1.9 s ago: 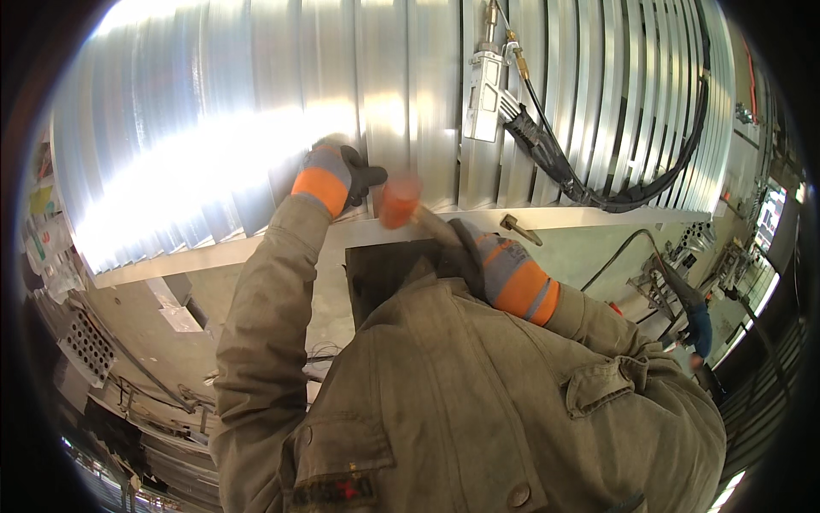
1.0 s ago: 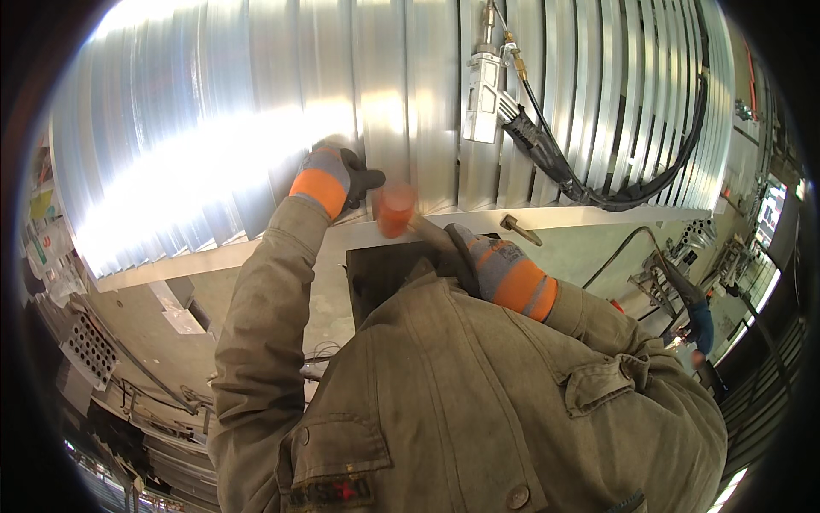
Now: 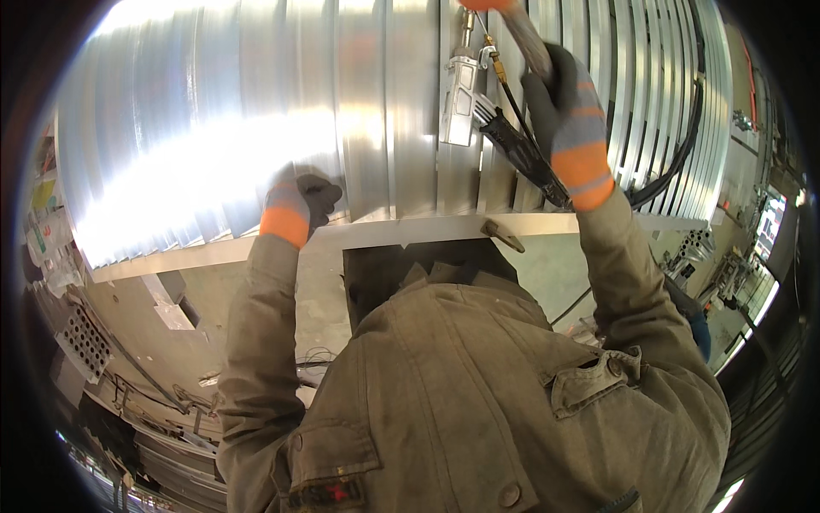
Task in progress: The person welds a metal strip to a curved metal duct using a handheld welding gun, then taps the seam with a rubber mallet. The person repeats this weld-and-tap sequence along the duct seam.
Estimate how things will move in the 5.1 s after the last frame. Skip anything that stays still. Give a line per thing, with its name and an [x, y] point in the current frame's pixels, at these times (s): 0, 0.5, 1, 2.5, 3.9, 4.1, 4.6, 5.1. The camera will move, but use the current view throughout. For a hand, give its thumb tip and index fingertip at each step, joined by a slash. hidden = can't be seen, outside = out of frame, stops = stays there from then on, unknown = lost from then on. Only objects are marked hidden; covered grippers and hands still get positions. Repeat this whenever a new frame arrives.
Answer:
orange-headed rubber mallet: [518, 26] [533, 14] [550, 4] stops
silver handheld welding gun: [461, 97] [461, 97] [461, 97] [438, 182] [428, 186] stops
left hand: [341, 187]/[335, 194] [338, 229]/[331, 220] [283, 247]/[287, 242] [255, 254]/[285, 236] [255, 252]/[286, 243] [256, 251]/[289, 236] [255, 251]/[284, 232] [257, 253]/[272, 229]
right hand: [525, 71]/[537, 43] outside [516, 100]/[527, 67] [476, 196]/[446, 177] [462, 202]/[436, 181] stops

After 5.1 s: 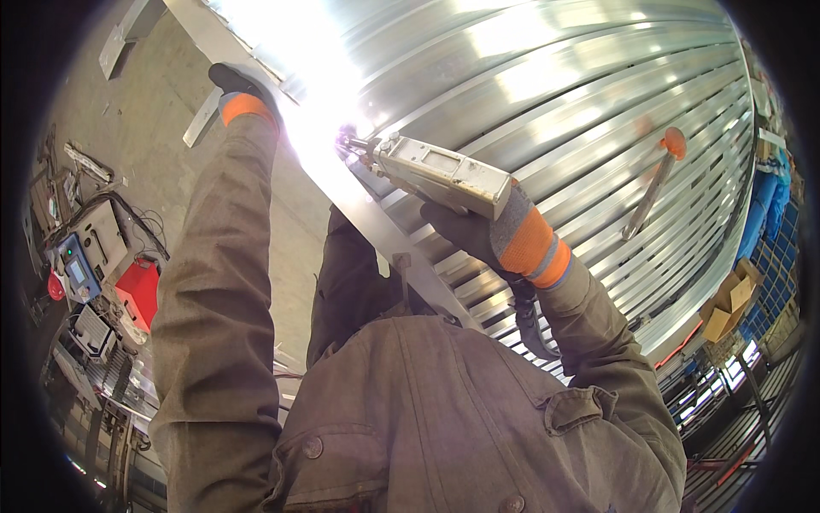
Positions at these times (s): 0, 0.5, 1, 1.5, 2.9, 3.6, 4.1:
silver handheld welding gun: [433, 171] [435, 173] [438, 173] [441, 174] [436, 160] [435, 144] [438, 133]
right hand: [428, 214]/[422, 175] [433, 217]/[426, 179] [436, 219]/[430, 180] [439, 218]/[431, 180] [442, 205]/[433, 170] [429, 189]/[413, 150] [427, 179]/[418, 133]

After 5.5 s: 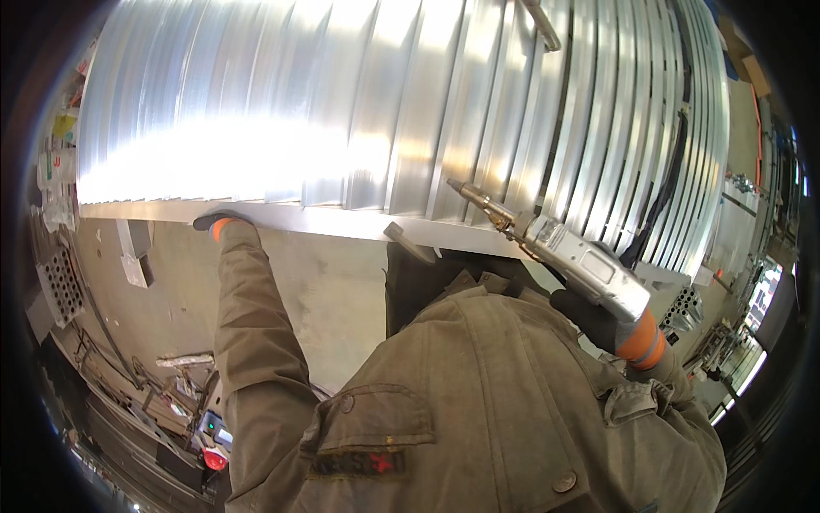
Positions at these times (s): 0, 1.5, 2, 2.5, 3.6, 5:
silver handheld welding gun: [570, 256] [569, 281] [498, 216] [472, 189] [434, 183] [432, 186]
left hand: [238, 208]/[225, 206] [244, 187]/[246, 185] [348, 155]/[336, 164] [360, 171]/[338, 183] stops
right hand: [559, 306]/[558, 268] [583, 297]/[589, 265] [514, 251]/[505, 217] [483, 216]/[469, 188] [457, 206]/[436, 189] [457, 206]/[435, 192]

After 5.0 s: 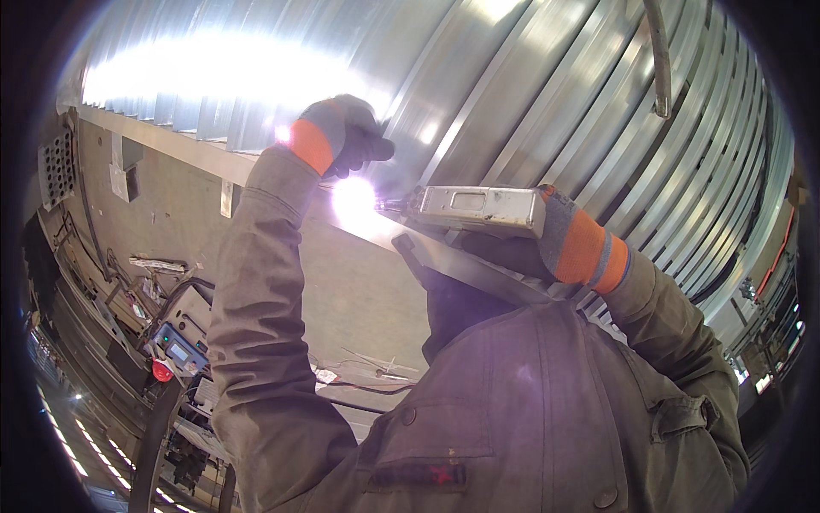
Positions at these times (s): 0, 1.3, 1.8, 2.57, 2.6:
silver handheld welding gun: [469, 209] [478, 209] [481, 209] [518, 225] [526, 229]
left hand: [387, 145]/[361, 158] [384, 146]/[357, 156] [392, 151]/[365, 152] [390, 139]/[373, 140] [399, 141]/[377, 144]
right hand: [488, 245]/[469, 217] [485, 243]/[466, 213] [497, 244]/[483, 218] [522, 272]/[513, 237] [525, 274]/[516, 239]

